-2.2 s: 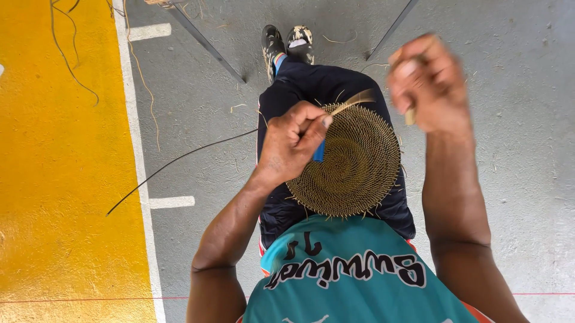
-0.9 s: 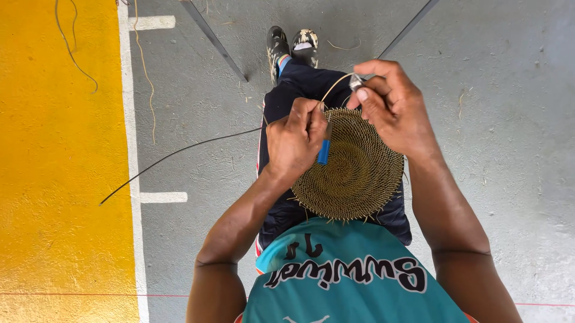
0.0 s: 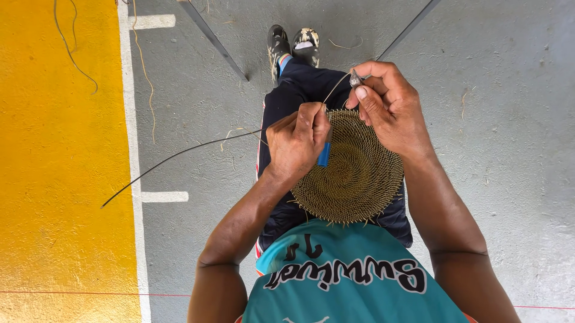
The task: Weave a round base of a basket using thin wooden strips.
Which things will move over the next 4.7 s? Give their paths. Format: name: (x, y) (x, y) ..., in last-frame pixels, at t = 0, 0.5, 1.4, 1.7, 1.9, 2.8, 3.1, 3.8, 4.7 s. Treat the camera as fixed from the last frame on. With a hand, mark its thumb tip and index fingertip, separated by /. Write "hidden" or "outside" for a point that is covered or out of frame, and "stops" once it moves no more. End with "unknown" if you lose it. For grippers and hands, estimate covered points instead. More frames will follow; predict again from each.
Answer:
round woven basket base: (347, 167) (347, 167) (347, 167) (347, 167) (347, 167) (341, 153) (326, 145) (331, 152) (326, 153)
pale thin weaving strip: (334, 89) (301, 76) (304, 114) (298, 101) (313, 87) (265, 108) (312, 87) (330, 177) (351, 59)
small wooden-handled knife: (357, 83) (386, 99) hidden hidden hidden hidden hidden hidden hidden
long dark core strip: (175, 156) (175, 156) (175, 156) (175, 156) (175, 156) (159, 137) (147, 115) (173, 128) (163, 129)
left hand: (325, 109)/(319, 107) (297, 97)/(293, 97) (291, 119)/(288, 121) (295, 100)/(288, 102) (303, 85)/(296, 87) (321, 97)/(321, 91) (309, 94)/(315, 85) (331, 108)/(325, 104) (323, 101)/(327, 93)
right hand: (359, 88)/(356, 73) (376, 84)/(370, 65) outside unknown

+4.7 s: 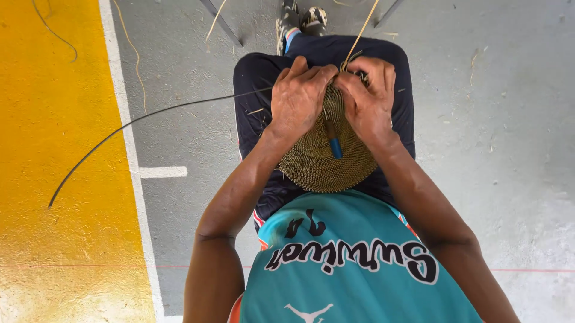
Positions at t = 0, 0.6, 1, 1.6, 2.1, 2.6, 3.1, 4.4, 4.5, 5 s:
round woven basket base: (330, 139) (334, 141) (335, 139) (336, 139) (335, 140) (336, 139) (343, 139) (337, 143) (339, 143) (334, 146)
pale thin weaving strip: (361, 31) (338, 107) (357, 123) (360, 117) (352, 110) (361, 64) (275, 126) (414, 48) (379, 41) (364, 37)
long dark core strip: (144, 117) (144, 110) (155, 109) (153, 108) (155, 109) (146, 112) (163, 108) (149, 101) (148, 97) (154, 103)
left hand: (327, 80)/(332, 71) (333, 93)/(337, 81) (332, 92)/(336, 74) (335, 91)/(336, 79) (334, 89)/(334, 82) (337, 88)/(332, 83) (339, 87)/(336, 82) (334, 89)/(336, 81) (334, 88)/(343, 75) (333, 86)/(344, 72)
right hand: (338, 84)/(338, 77) (351, 67)/(352, 55) (356, 65)/(359, 62) (350, 74)/(348, 77) (354, 85)/(352, 76) (322, 158)/(327, 141) (327, 147)/(325, 151) (352, 83)/(355, 81) (354, 70)/(355, 68) (342, 91)/(342, 88)

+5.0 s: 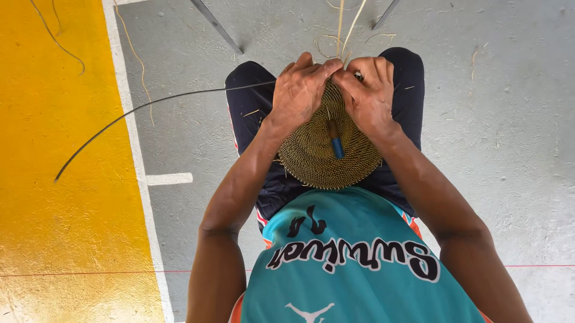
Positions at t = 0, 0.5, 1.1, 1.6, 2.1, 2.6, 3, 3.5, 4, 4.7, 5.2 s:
pale thin weaving strip: (355, 22) (308, 107) (353, 119) (372, 118) (362, 109) (362, 48) (333, 77) (343, 119) (269, 166) (315, 86) (368, 155)
long dark core strip: (148, 103) (142, 84) (149, 95) (149, 95) (146, 97) (152, 99) (144, 98) (156, 101) (150, 95) (126, 74) (140, 129)
left hand: (327, 76)/(337, 60) (331, 85)/(343, 72) (327, 83)/(333, 61) (325, 83)/(335, 59) (330, 84)/(334, 65) (336, 76)/(329, 73) (336, 77)/(330, 74) (334, 75)/(327, 74) (334, 80)/(343, 63) (336, 82)/(343, 66) (326, 95)/(313, 83)
right hand: (337, 80)/(336, 76) (341, 31)/(330, 20) (344, 55)/(350, 53) (345, 69)/(346, 64) (339, 74)/(342, 73) (342, 102)/(337, 98) (329, 113)/(328, 111) (309, 156)/(313, 127) (298, 183)/(303, 170) (364, 81)/(374, 70) (351, 90)/(362, 89)

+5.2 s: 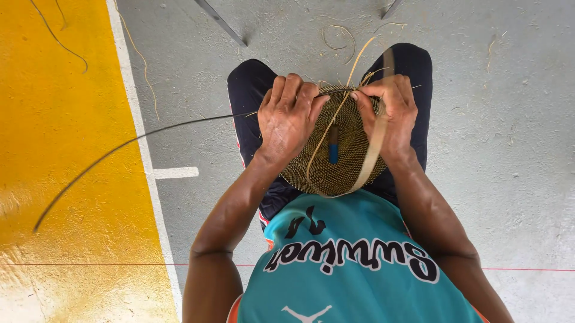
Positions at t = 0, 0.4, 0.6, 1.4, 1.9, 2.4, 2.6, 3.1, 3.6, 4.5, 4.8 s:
round woven basket base: (334, 141) (333, 140) (334, 137) (339, 137) (334, 138) (337, 133) (336, 126) (335, 140) stops
pale thin weaving strip: (371, 160) (358, 136) (388, 135) (374, 24) (336, 30) (334, 33) (307, 172) (283, 98) (326, 91) (354, 99) (354, 99)
long dark core strip: (139, 137) (137, 128) (146, 118) (142, 109) (143, 111) (148, 113) (142, 106) (142, 111) (150, 116) stops
left hand: (328, 99)/(314, 87) (335, 95)/(336, 82) (335, 88)/(335, 82) (335, 87)/(350, 75) (334, 82)/(345, 63) (333, 78)/(339, 63) (329, 72)/(336, 59) (335, 86)/(350, 70) (330, 84)/(336, 72) stops
right hand: (354, 92)/(365, 92) (354, 90)/(366, 90) (352, 91)/(366, 81) (349, 55)/(351, 55) (341, 84)/(342, 79) (316, 118)/(316, 113) (274, 277)/(264, 283) (341, 51)/(340, 48) (357, 35)/(359, 32) (357, 51)/(360, 51) (356, 53)/(358, 52)

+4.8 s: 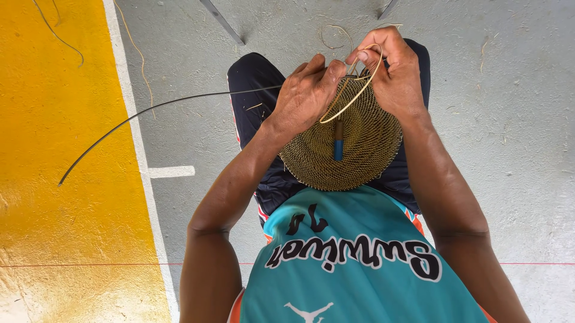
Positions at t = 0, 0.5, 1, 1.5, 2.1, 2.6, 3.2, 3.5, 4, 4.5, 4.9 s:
pale thin weaving strip: (358, 95) (342, 76) (337, 73) (333, 66) (313, 105) (275, 150) (419, 128) (420, 133) (401, 16) (357, 29) (355, 26)
long dark core strip: (155, 106) (154, 105) (145, 106) (136, 95) (148, 101) (147, 101) (120, 68) (136, 78) (137, 76) (154, 77) (151, 79)
left hand: (335, 80)/(339, 65) (340, 82)/(343, 66) (338, 81)/(338, 67) (336, 85)/(350, 73) (334, 79)/(349, 66) (337, 82)/(348, 70) (339, 84)/(342, 69) (340, 80)/(337, 74) (341, 82)/(361, 67) (344, 76)/(357, 65) (344, 75)/(354, 61)
right hand: (361, 49)/(363, 48) (349, 66)/(359, 51) (362, 86)/(367, 77) (354, 58)/(353, 56) (336, 124)/(331, 126) (299, 189)/(304, 189) (361, 88)/(365, 76) (350, 94)/(357, 82) (367, 60)/(366, 59) (352, 83)/(359, 77) (338, 107)/(344, 106)

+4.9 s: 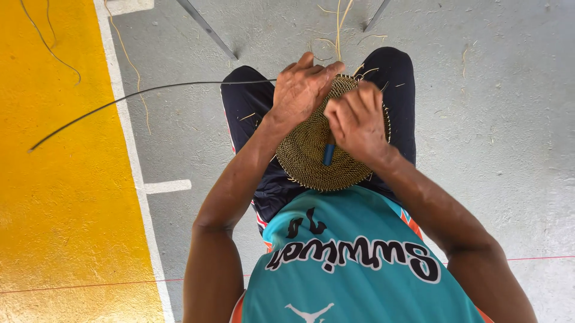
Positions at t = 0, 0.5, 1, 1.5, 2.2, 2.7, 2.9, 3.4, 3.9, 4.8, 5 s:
pale thin weaving strip: (340, 31) (334, 31) (301, 27) (286, 67) (341, 81) (343, 84) (338, 78) (333, 73) (344, 85) (345, 63) (328, 93)
left hand: (333, 79)/(341, 64) (331, 79)/(338, 60) (327, 74)/(322, 58) (329, 79)/(327, 67) (329, 79)/(325, 70) (329, 81)/(325, 69) (330, 81)/(325, 68) (333, 83)/(331, 66) (331, 81)/(326, 74) (324, 84)/(337, 70) (324, 82)/(332, 70)
right hand: (329, 109)/(335, 107) (336, 89)/(340, 87) (328, 105)/(324, 100) (303, 22)/(297, 9) (347, 42)/(352, 40) (346, 47)/(353, 44) (344, 49)/(347, 50) (352, 59)/(351, 48) (341, 80)/(344, 75) (332, 101)/(333, 98) (317, 138)/(314, 146)

